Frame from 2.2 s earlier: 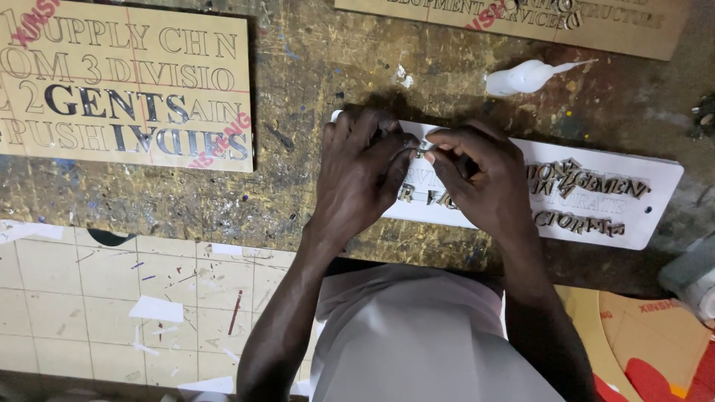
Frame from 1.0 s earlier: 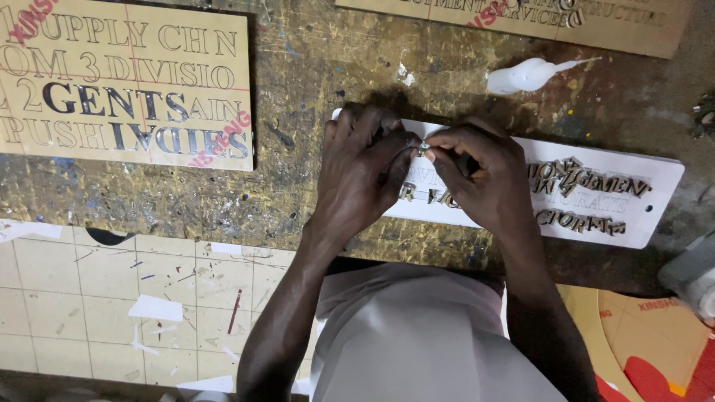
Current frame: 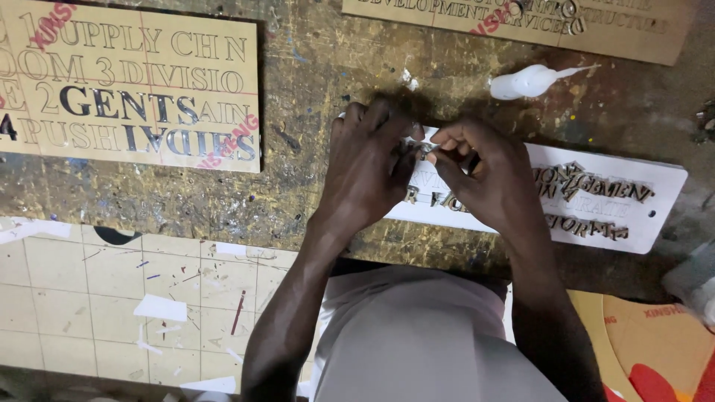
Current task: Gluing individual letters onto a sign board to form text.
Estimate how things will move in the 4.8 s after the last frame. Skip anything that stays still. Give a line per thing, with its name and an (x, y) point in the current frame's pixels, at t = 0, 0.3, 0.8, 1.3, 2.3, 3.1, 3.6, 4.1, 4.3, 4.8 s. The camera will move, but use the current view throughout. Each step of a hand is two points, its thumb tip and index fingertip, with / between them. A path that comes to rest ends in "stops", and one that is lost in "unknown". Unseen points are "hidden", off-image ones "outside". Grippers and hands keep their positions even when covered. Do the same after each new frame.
white glue bottle with thin nozzle: (524, 82) (524, 82) (524, 82) (524, 82) (529, 88) (592, 145) (562, 147) (549, 150) stops
small cut-out letter A: hidden hidden hidden hidden hidden (496, 174) (431, 153) (425, 154) (414, 149) (416, 145)
left hand: (414, 158)/(418, 141) (416, 155)/(419, 147) (415, 153)/(417, 138) (413, 151)/(412, 133) (504, 205)/(513, 189) (491, 187)/(502, 165) (431, 166)/(434, 145) (427, 164)/(430, 143) (416, 158)/(416, 139) (413, 153)/(415, 129)
right hand: (434, 158)/(436, 140) (435, 155)/(439, 137) (430, 159)/(435, 142) (431, 155)/(433, 142) (517, 105)/(526, 71) (579, 165)/(597, 131) (547, 159)/(553, 143) (537, 163)/(543, 145) (534, 161)/(540, 145) (530, 162)/(538, 143)

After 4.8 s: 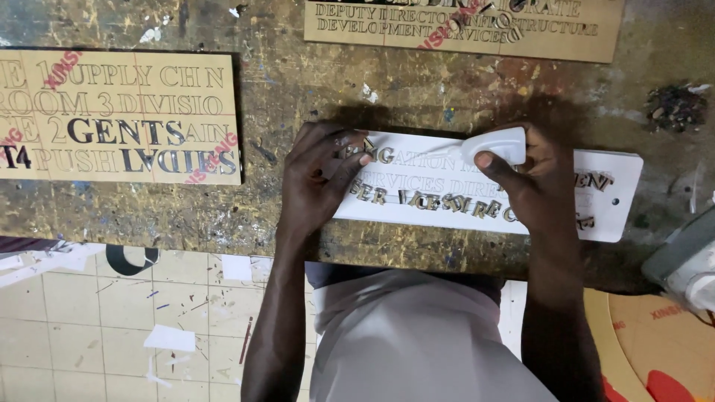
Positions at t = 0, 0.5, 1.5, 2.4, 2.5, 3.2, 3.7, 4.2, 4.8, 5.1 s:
white glue bottle with thin nozzle: (494, 147) (493, 149) (492, 142) (487, 148) (486, 148) (483, 150) (484, 149) (489, 146) (489, 146) (508, 142)
right hand: (479, 157)/(488, 140) (477, 159)/(486, 142) (477, 154)/(486, 137) (471, 166)/(483, 144) (469, 166)/(483, 145) (469, 167)/(481, 144) (467, 166)/(481, 141) (472, 160)/(484, 140) (473, 162)/(486, 142) (488, 157)/(502, 130)

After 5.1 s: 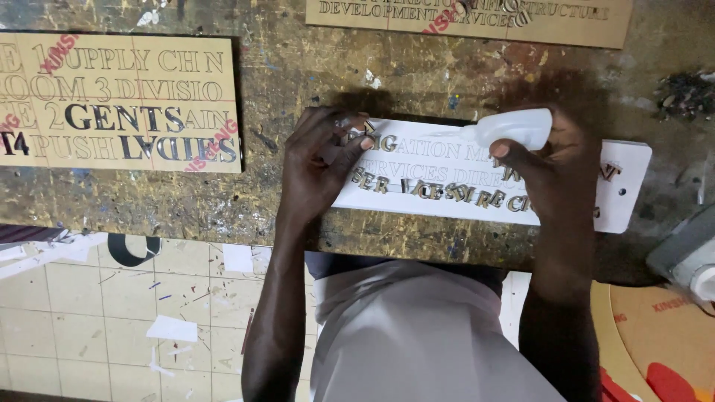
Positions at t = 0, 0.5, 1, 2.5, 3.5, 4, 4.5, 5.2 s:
white glue bottle with thin nozzle: (514, 130) (502, 92) (494, 70) stops
small cut-out letter A: (366, 128) (371, 143) (390, 159) (400, 147) stops
left hand: (370, 142)/(365, 121) (370, 154)/(367, 138) (391, 171)/(380, 159) (398, 144)/(388, 123) (397, 147)/(391, 127) (400, 146)/(393, 128) stops
right hand: (493, 145)/(508, 117) (485, 109)/(511, 73) (491, 137)/(495, 121) (414, 154)/(400, 134) stops

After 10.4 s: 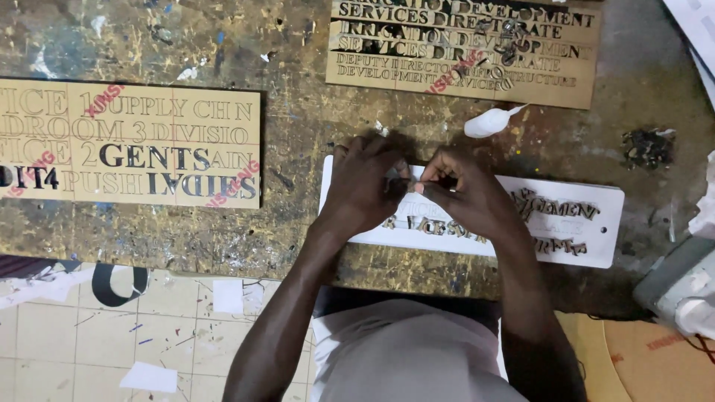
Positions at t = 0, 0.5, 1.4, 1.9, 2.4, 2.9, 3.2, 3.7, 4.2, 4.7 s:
white glue bottle with thin nozzle: (487, 123) (487, 123) (487, 123) (487, 123) (522, 148) (527, 168) (506, 169) (507, 172) (506, 176) (503, 178)
small cut-out letter T: hidden hidden hidden hidden (429, 193) (399, 163) (403, 169) (410, 176) stops
left hand: (406, 186)/(405, 175) (407, 186)/(408, 179) (475, 198)/(468, 185) (499, 209)/(502, 200) (426, 199)/(429, 181) (391, 172)/(396, 146) (407, 178)/(409, 159) (413, 185)/(412, 168) (410, 188)/(412, 180) (411, 188)/(416, 171)
right hand: (425, 186)/(422, 176) (428, 178)/(425, 170) (578, 185)/(571, 175) (511, 156)/(522, 110) (513, 160)/(507, 118) (522, 175)/(527, 146) (501, 182)/(499, 152) (498, 182)/(498, 161) (495, 183)/(498, 172) (492, 182)/(495, 173)

